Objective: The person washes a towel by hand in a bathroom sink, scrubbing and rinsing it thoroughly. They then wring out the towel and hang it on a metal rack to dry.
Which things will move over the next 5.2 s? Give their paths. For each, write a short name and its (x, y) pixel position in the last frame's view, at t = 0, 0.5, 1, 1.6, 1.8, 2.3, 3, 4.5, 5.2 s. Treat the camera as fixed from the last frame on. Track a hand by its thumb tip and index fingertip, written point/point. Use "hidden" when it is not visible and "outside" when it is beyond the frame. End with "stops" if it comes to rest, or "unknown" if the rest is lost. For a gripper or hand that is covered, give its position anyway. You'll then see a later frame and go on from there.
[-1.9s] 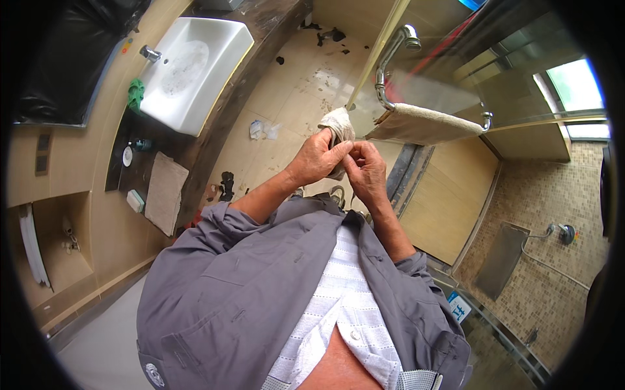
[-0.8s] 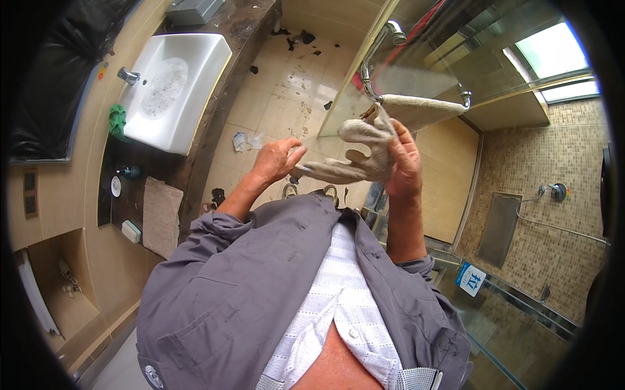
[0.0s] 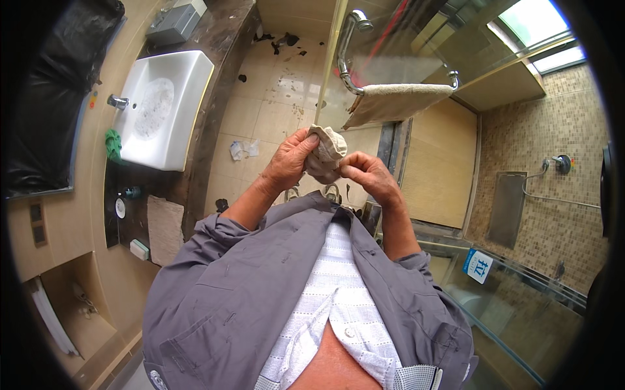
beige terry towel: (325, 154) (311, 148) (316, 165) (322, 163) (353, 171) (391, 155) (435, 82) (413, 94) (393, 103)
left hand: (313, 135)/(327, 133) (295, 128)/(310, 125) (282, 132)/(289, 128) (290, 130)/(295, 129) (314, 179)/(315, 143) (335, 147)/(335, 141) (401, 58)/(401, 53) (392, 95)/(388, 87) (361, 120)/(356, 119)
right hand: (344, 170)/(341, 167) (342, 164)/(332, 149) (356, 181)/(366, 161) (375, 181)/(381, 178) (387, 173)/(390, 173) (441, 146)/(442, 146) (502, 81)/(501, 82) (431, 86)/(428, 82) (419, 116)/(418, 113)

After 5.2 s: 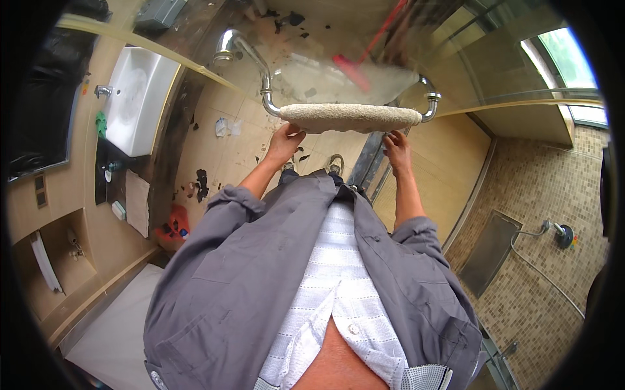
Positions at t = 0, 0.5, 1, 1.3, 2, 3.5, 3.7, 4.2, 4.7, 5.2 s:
stained beige towel: (138, 202) (138, 202) (138, 202) (138, 202) (138, 202) (138, 202) (136, 202) (127, 213) (126, 211) (175, 199)
left hand: (304, 132)/(302, 129) (298, 137)/(297, 135) (293, 138)/(297, 140) (296, 138)/(297, 136) (283, 155)/(284, 149) (153, 206)/(150, 203) (154, 205)/(152, 202) (123, 208)/(124, 206) (127, 193)/(130, 190) (186, 175)/(191, 172)
right hand: (385, 136)/(389, 130) (388, 139)/(386, 138) (390, 139)/(387, 143) (391, 136)/(388, 137) (319, 132)/(319, 123) (193, 174)/(194, 169) (191, 185)/(192, 180) (178, 189)/(178, 184) (150, 203)/(150, 198) (192, 172)/(197, 173)

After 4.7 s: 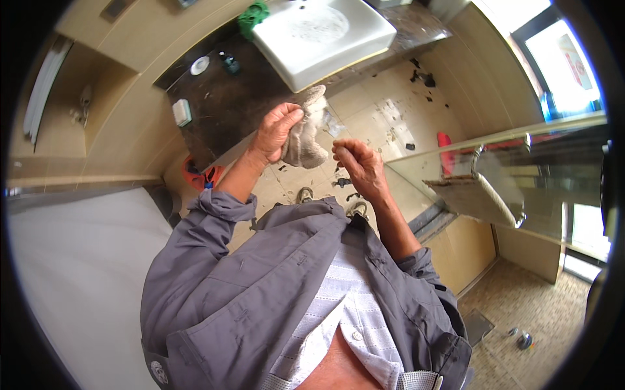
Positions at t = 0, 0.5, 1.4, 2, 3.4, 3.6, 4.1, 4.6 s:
stained beige towel: (307, 132) (405, 179) (428, 197) (439, 207) (480, 217) (481, 218) (508, 226) (542, 231)
left hand: (300, 111)/(302, 111) (400, 161)/(402, 161) (379, 177)/(382, 166) (440, 192)/(440, 194) (442, 189)/(444, 179) (441, 181)/(442, 171) (478, 192)/(478, 189) (513, 195)/(514, 190)
right hand: (339, 151)/(335, 145) (416, 166)/(411, 168) (468, 200)/(464, 195) (452, 209)/(454, 202) (495, 231)/(492, 228) (496, 231)/(493, 231) (518, 248)/(515, 245) (549, 258)/(548, 253)

